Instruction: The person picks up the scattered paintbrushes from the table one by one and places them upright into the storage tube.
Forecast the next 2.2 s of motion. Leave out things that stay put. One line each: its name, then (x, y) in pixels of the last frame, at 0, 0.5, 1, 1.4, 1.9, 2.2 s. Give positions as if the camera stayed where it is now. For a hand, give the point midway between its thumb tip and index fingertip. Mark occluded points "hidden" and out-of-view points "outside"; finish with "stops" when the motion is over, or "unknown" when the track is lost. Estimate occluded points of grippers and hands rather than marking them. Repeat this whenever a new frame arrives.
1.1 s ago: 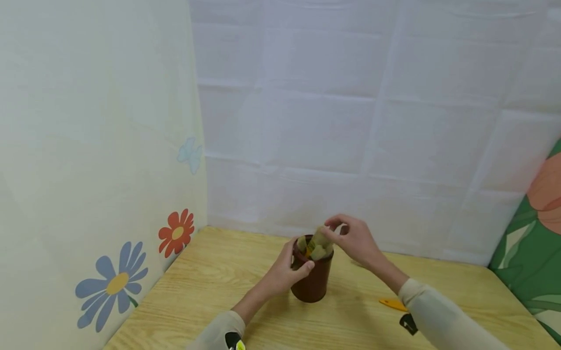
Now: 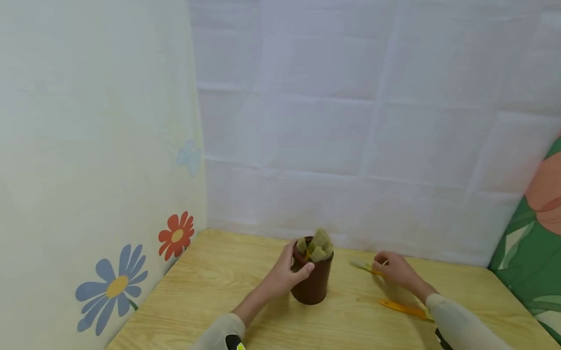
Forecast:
narrow paintbrush with orange handle: (371, 269) (368, 271) (374, 273) (364, 251) (351, 216) hidden
right hand: (363, 264) (356, 270) (357, 265) (351, 241) (347, 208) unknown

